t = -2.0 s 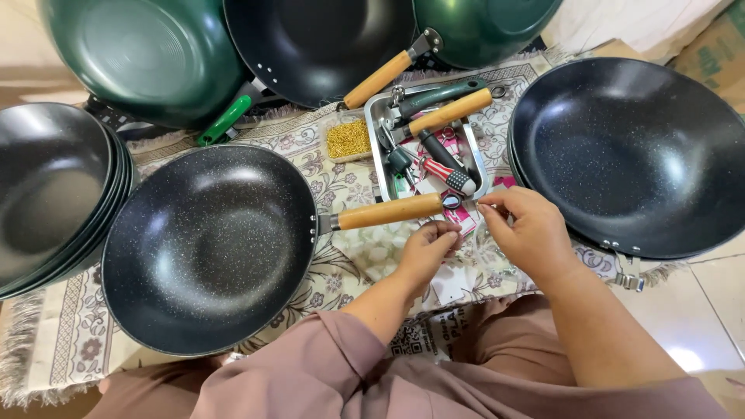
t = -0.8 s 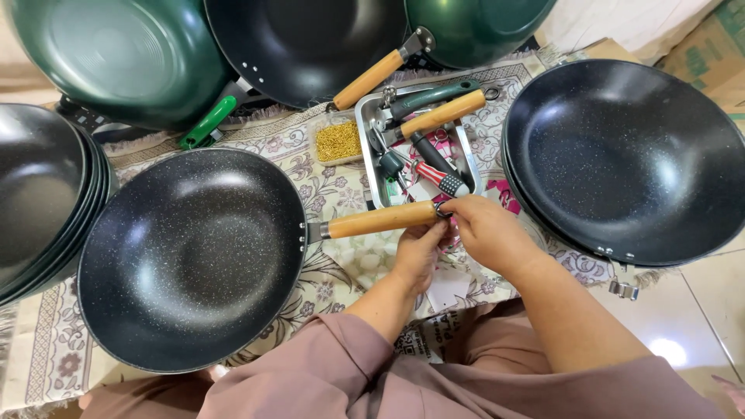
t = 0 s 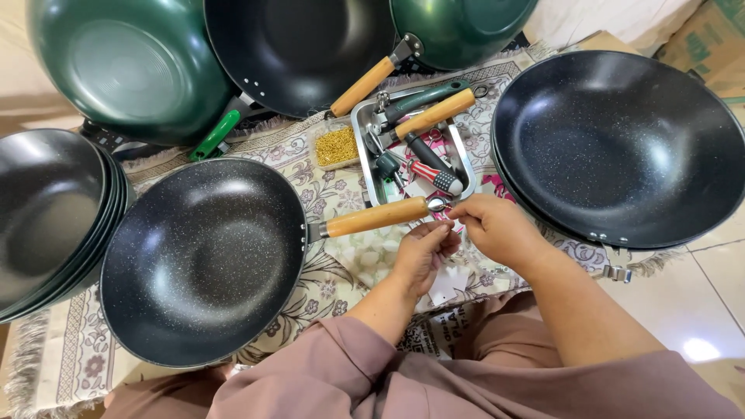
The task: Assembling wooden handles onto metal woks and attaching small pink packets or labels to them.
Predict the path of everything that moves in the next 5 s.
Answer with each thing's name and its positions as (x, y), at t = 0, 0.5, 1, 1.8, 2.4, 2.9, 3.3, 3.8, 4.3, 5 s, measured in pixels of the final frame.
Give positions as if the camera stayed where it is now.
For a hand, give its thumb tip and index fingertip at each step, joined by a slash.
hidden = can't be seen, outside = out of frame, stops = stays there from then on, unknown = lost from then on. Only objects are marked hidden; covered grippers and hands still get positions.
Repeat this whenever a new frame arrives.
thin gold pin: (448, 218) (446, 221) (444, 225) (449, 228) (450, 234) (449, 238) (449, 236) (449, 235) (446, 238) (460, 217)
left hand: (446, 227)/(450, 223) (449, 228)/(453, 234) (435, 233)/(441, 233) (443, 231)/(447, 227) (444, 231)/(442, 229) (446, 236)/(442, 232) (447, 236)/(441, 235) (448, 236)/(441, 234) (448, 245)/(449, 231) (440, 252)/(442, 243)
right hand: (467, 219)/(455, 219) (448, 224)/(448, 222) (453, 230)/(453, 227) (457, 237)/(455, 240) (461, 241)/(457, 241) (463, 241)/(458, 238) (456, 251)/(454, 237) (457, 240)/(458, 239) (460, 244)/(458, 247) (480, 230)/(469, 225)

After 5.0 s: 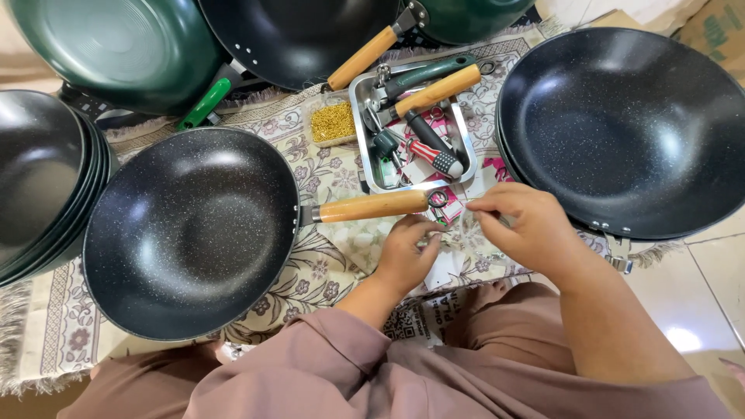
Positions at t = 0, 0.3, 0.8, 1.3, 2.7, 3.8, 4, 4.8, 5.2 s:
pink and white label card: hidden hidden hidden hidden (371, 266) (413, 246) (469, 240) (363, 271) (294, 284)
thin gold pin: (463, 203) (468, 202) (477, 201) (471, 207) hidden hidden hidden hidden (299, 291)
left hand: (440, 237)/(442, 228) (457, 231)/(460, 213) (451, 240)/(450, 221) (444, 224)/(426, 219) (367, 266)/(364, 260) (354, 274)/(355, 270) (404, 264)/(407, 257) (347, 294)/(364, 289) (296, 287)/(309, 279)
right hand: (484, 217)/(472, 211) (492, 214)/(487, 209) (489, 213)/(484, 205) (483, 220)/(477, 212) (400, 236)/(390, 231) (436, 244)/(432, 242) (496, 237)/(495, 238) (385, 276)/(381, 268) (300, 302)/(287, 300)

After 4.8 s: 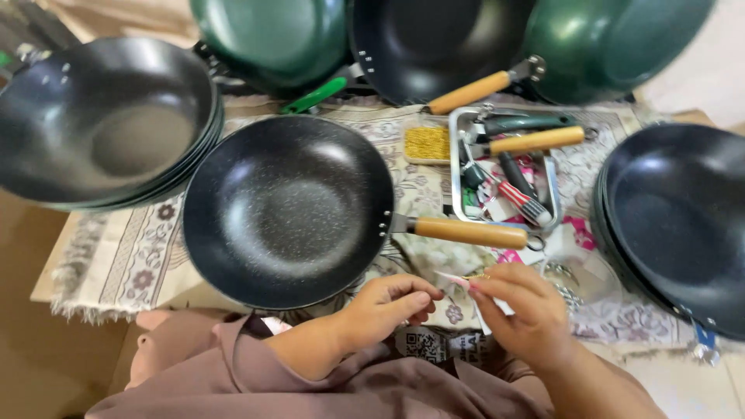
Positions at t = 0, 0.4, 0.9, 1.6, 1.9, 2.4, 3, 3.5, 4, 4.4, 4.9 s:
pink and white label card: (455, 280) (383, 276) (380, 267) (374, 281) (368, 268) (354, 259) (382, 263) (385, 268) (363, 260) (371, 259) (367, 241)
thin gold pin: hidden (394, 284) (413, 257) (397, 252) (401, 245) hidden hidden hidden (409, 255) (426, 238) hidden
left hand: (423, 298)/(437, 298) (380, 279)/(390, 275) (371, 272)/(381, 261) (361, 273)/(376, 267) (354, 259)/(361, 258) (345, 246)/(346, 256) (365, 257)/(377, 254) (369, 260)/(379, 261) (356, 250)/(356, 263) (364, 256)/(368, 257) (362, 246)/(363, 239)
right hand: (475, 291)/(477, 283) (389, 295)/(383, 289) (409, 271)/(404, 263) (400, 266)/(391, 256) (406, 263)/(396, 250) (383, 274)/(379, 270) (395, 259)/(382, 240) (390, 269)/(380, 248) (411, 247)/(412, 245) (427, 241)/(425, 242) (419, 247)/(410, 238)

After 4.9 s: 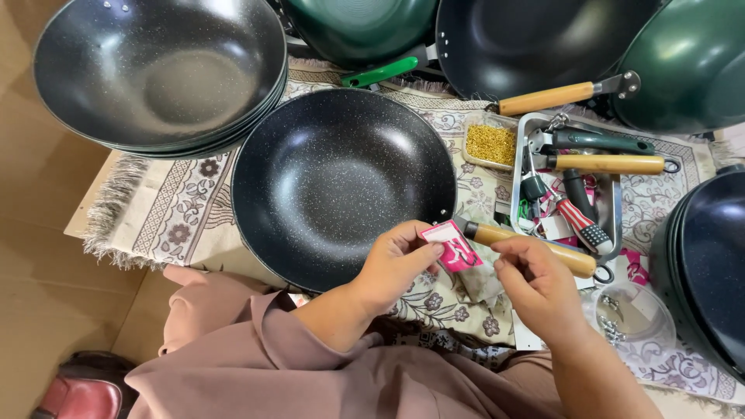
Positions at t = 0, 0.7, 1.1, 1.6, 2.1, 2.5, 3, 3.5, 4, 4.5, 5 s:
pink and white label card: (451, 246) (475, 254) (475, 260) (471, 261) (463, 267) (453, 273) (459, 281) (457, 276) (463, 268) stops
left hand: (444, 249)/(446, 242) (447, 257)/(456, 256) (458, 277)/(461, 281) (455, 272)/(460, 263) (440, 264)/(445, 256) (435, 264)/(440, 256) (454, 290)/(458, 280) (452, 290)/(454, 279) (452, 288)/(454, 278) (459, 293)/(462, 289) (457, 293)/(463, 289)
right hand: (501, 263)/(493, 251) (496, 261)/(496, 267) (510, 255)/(503, 267) (501, 253)/(497, 264) (493, 282)/(491, 273) (483, 294)/(474, 291) (478, 283)/(477, 277) (475, 287)/(474, 286) (477, 295)/(477, 291) stops

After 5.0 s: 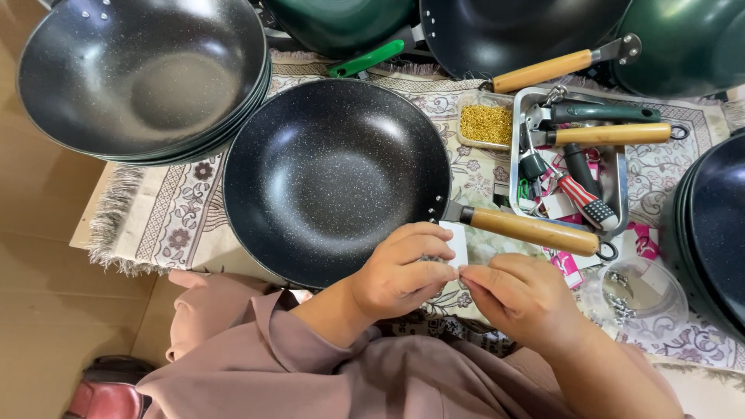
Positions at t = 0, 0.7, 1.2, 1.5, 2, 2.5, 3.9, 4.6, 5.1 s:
pink and white label card: (455, 246) (456, 240) (450, 253) (457, 278) (463, 294) (461, 301) (464, 272) stops
thin gold pin: hidden hidden (513, 242) (486, 267) (489, 264) (480, 270) (466, 249) hidden hidden
left hand: (449, 276)/(453, 271) (450, 248)/(450, 257) (448, 247)/(447, 226) (458, 271)/(471, 246) (465, 284)/(476, 260) (472, 285)/(478, 276) (453, 257)/(462, 241) (456, 257)/(463, 236) (456, 259)/(469, 248)
right hand: (470, 279)/(467, 271) (487, 254)/(483, 264) (519, 243)/(501, 236) (515, 251)/(496, 242) (503, 254)/(491, 246) (493, 249)/(480, 243) (482, 244)/(476, 246) (468, 253)/(463, 243) (477, 256)/(470, 258)

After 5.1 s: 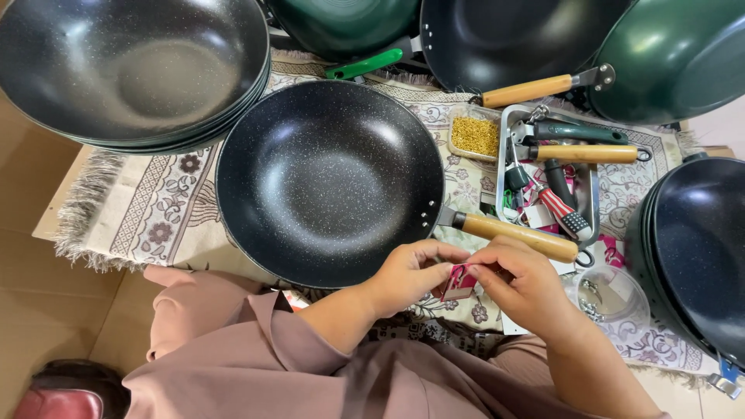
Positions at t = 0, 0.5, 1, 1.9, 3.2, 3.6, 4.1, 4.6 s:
pink and white label card: (459, 283) (459, 282) (534, 299) (632, 325) (576, 303) (561, 291) (549, 273) (530, 285)
thin gold pin: hidden hidden hidden hidden (574, 286) (553, 274) (534, 264) (523, 265)
left hand: (450, 268)/(463, 258) (455, 272)/(461, 268) (522, 298)/(521, 288) (631, 323)/(634, 322) (547, 265)/(545, 265) (523, 248)/(521, 250) (505, 238)/(504, 244) (496, 237)/(495, 242)
right hand: (473, 265)/(467, 267) (474, 268)/(468, 267) (556, 307)/(549, 284) (642, 332)/(627, 325) (598, 327)/(590, 323) (568, 304)/(585, 304) (566, 286)/(570, 303) (528, 292)/(539, 295)

